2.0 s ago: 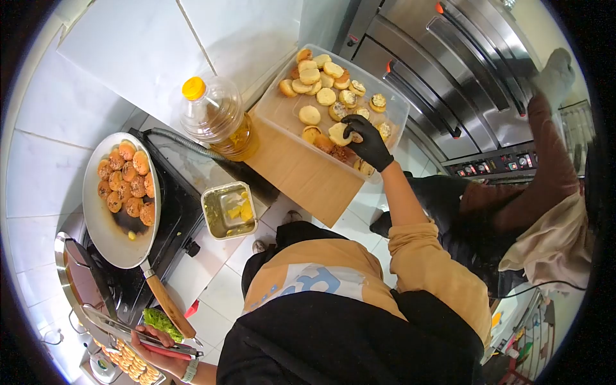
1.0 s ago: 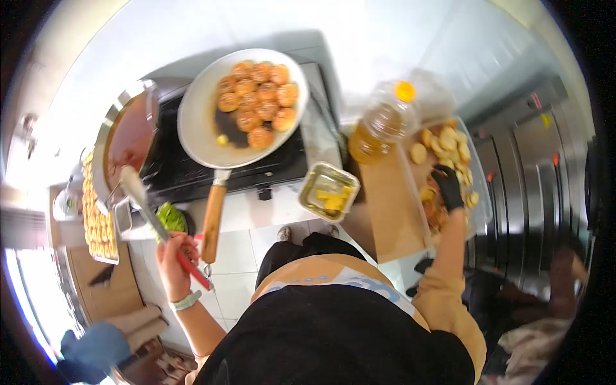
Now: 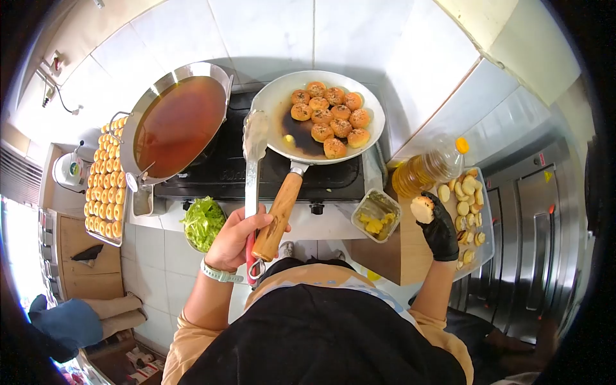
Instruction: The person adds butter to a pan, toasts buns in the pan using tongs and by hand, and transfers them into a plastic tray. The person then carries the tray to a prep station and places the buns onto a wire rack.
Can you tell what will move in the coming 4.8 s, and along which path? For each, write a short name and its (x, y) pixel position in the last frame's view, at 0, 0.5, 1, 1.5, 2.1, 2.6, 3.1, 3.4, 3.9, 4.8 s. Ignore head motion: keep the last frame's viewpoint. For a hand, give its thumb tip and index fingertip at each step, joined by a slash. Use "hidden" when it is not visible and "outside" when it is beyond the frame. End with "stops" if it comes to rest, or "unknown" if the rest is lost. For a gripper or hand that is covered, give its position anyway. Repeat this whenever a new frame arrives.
metal tongs with red grips: (252, 188) (251, 188) (253, 193) (256, 210) (255, 212) (262, 216) (259, 218) (255, 221) (249, 218) (203, 234)
sesame bun top: (423, 209) (405, 186) (357, 117) (297, 152) (300, 151) stops
golden bun top: (444, 193) (444, 193) (444, 193) (444, 193) (444, 193) (444, 193) (439, 191) (443, 213) (299, 127) (286, 114)
left hand: (268, 215)/(272, 219) (266, 211)/(270, 219) (270, 218)/(267, 227) (272, 235)/(273, 239) (271, 235)/(270, 241) (276, 235)/(274, 236) (274, 235)/(272, 236) (273, 248)/(270, 245) (267, 251)/(271, 244) (224, 261)/(223, 257)
right hand: (427, 214)/(425, 197) (416, 189)/(411, 171) (366, 131)/(366, 104) (300, 149)/(297, 146) (308, 150)/(303, 147) (470, 229)/(472, 219) (439, 196)/(447, 186) (448, 217)/(449, 204) (297, 129)/(302, 114) (291, 107)/(281, 103)

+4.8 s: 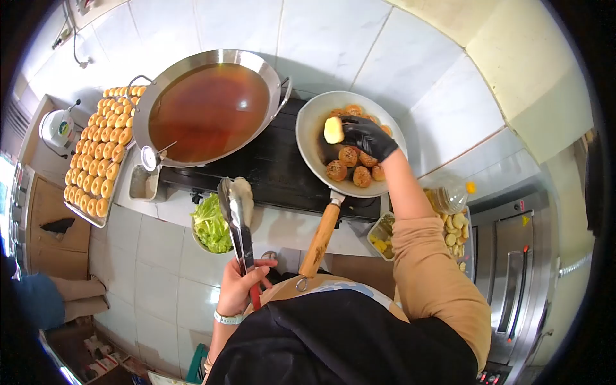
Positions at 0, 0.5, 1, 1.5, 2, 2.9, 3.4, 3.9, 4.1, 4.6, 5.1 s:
metal tongs with red grips: (242, 236) (370, 224) (382, 238) (328, 211) (299, 213) (290, 211) (286, 209) (257, 220) (246, 223) (294, 151) (380, 143)
golden bun top: (333, 130) (406, 218) (424, 199) (438, 217) (378, 237) (383, 238) (416, 232) (365, 159) (321, 141) stops
left hand: (266, 268)/(262, 263) (348, 267)/(335, 247) (352, 274)/(347, 256) (320, 264)/(322, 241) (307, 259)/(297, 241) (298, 256)/(287, 238) (295, 254)/(285, 236) (267, 264)/(259, 248) (255, 268)/(248, 252) (317, 182)/(321, 168) (284, 210)/(294, 205)
right hand: (347, 126)/(336, 119) (423, 212)/(396, 195) (421, 220)/(430, 204) (444, 222)/(439, 207) (381, 231)/(380, 228) (387, 231)/(387, 227) (420, 239)/(415, 227) (378, 164)/(376, 152) (340, 142)/(338, 139) (308, 234)/(316, 178) (392, 173)/(400, 158)

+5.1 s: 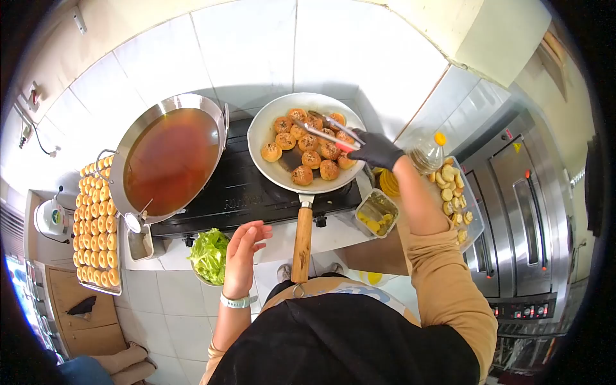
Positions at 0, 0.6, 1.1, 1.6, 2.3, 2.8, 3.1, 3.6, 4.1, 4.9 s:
metal tongs with red grips: (329, 133) (340, 153) (344, 171) (343, 170) (496, 302) (493, 332) (490, 366) outside outside hidden
clear plastic tray: (454, 202) (454, 202) (454, 202) (454, 202) (465, 218) (450, 215) (474, 271) (495, 354) (504, 384) hidden
left hand: (251, 230)/(261, 223) (243, 245)/(253, 241) (247, 244)/(257, 241) (280, 241)/(278, 230) (447, 239)/(441, 237) (442, 238)/(441, 231) (466, 266)/(468, 263) (501, 337)/(502, 335) (512, 369)/(513, 368) unknown
right hand: (350, 157)/(355, 139) (363, 176)/(365, 152) (371, 193)/(368, 167) (379, 214)/(387, 173) (490, 336)/(495, 324) (496, 353)/(497, 349) (498, 363)/(497, 364) outside unknown

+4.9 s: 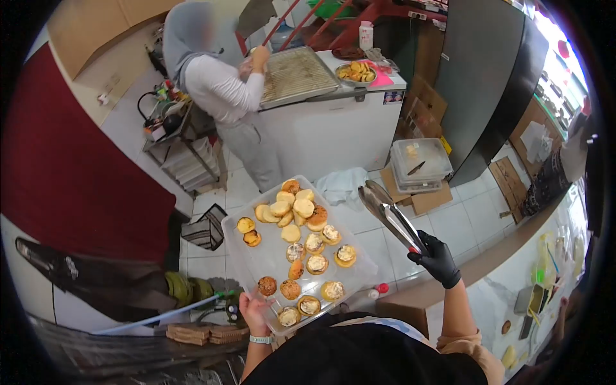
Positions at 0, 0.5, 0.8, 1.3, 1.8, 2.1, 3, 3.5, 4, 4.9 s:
metal tongs with red grips: (395, 219) (382, 112) (369, 95) (314, 83) (305, 87) (324, 84) stops
clear plastic tray: (298, 253) (320, 115) (321, 85) (311, 116) (299, 150) (293, 145) (286, 119) (273, 64) (280, 73) (284, 98)
cream-topped bun half: (330, 234) (330, 234) (330, 234) (330, 234) (330, 234) (330, 234) (277, 45) (272, 56) (280, 54) (284, 52)
cream-topped bun half: hidden hidden (257, 67) (257, 67) (257, 67) (257, 67) (257, 67) (261, 67) (273, 55) (273, 55)
left hand: (259, 300)/(253, 297) (282, 149)/(279, 148) (294, 119)/(291, 117) (307, 139)/(303, 141) (308, 176)/(305, 179) (302, 176)/(298, 178) (276, 110)/(270, 108) (248, 63)/(253, 59) (247, 68)/(250, 65) (254, 87)/(253, 88)
right hand: (409, 256)/(415, 234) (390, 108)/(393, 89) (384, 80)/(379, 64) (329, 77)/(331, 69) (309, 87)/(307, 74) (308, 113)/(294, 108) (277, 55)/(278, 52) (264, 65)/(262, 62) (278, 56)/(280, 50) (274, 66)/(269, 57)

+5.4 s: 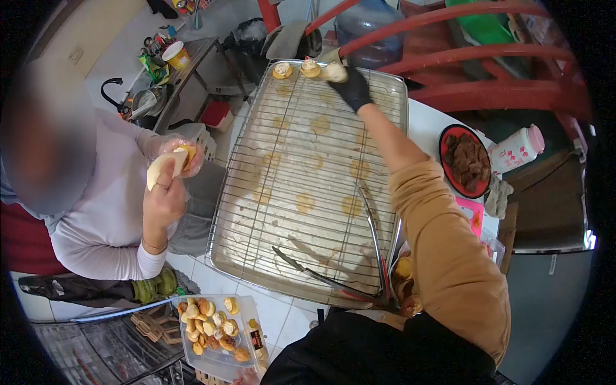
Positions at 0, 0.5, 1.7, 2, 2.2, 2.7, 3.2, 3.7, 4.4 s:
cream-topped bun half: (231, 305) (231, 305) (231, 305) (231, 305) (237, 304) (323, 126) (396, 88) (398, 99) (398, 99)
cream-topped bun half: (230, 327) (230, 327) (230, 327) (230, 327) (230, 327) (230, 327) (230, 327) (230, 327) (309, 183)
cream-topped bun half: (334, 73) hidden hidden hidden hidden hidden (365, 87) stops
left hand: (237, 365)/(239, 363) (238, 364)/(242, 361) outside/(235, 379) (240, 383)/(234, 383) outside (223, 382)/(217, 375) (226, 383)/(219, 370) (228, 384)/(222, 383) (222, 381)/(215, 373)
right hand: (324, 85)/(336, 65) (331, 81)/(348, 45) (340, 115)/(321, 87) (239, 321)/(213, 311) (243, 306)/(221, 306) (332, 147)/(317, 109) (394, 100)/(395, 82) (257, 338)/(229, 317) (313, 220)/(320, 189)

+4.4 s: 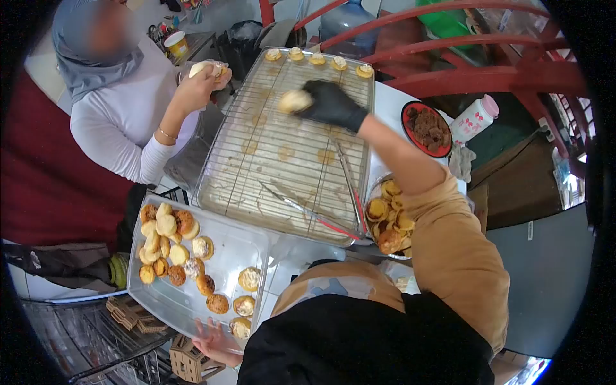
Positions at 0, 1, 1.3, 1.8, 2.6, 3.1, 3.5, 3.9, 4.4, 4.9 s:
cream-topped bun half: (202, 247) (202, 247) (202, 247) (202, 247) (205, 240) (272, 104) (315, 70) (310, 74) stops
cream-topped bun half: (295, 101) (359, 84) stops
cream-topped bun half: (250, 279) (255, 273) (291, 185) (338, 78) stops
right hand: (297, 120)/(303, 103) (261, 278)/(240, 255) (253, 272)/(234, 263) (327, 78)/(332, 66) (214, 253)/(202, 233) (277, 118)/(276, 96) (312, 77)/(321, 59) (255, 146)/(241, 139) (232, 277)/(208, 267) (201, 271)/(199, 255)

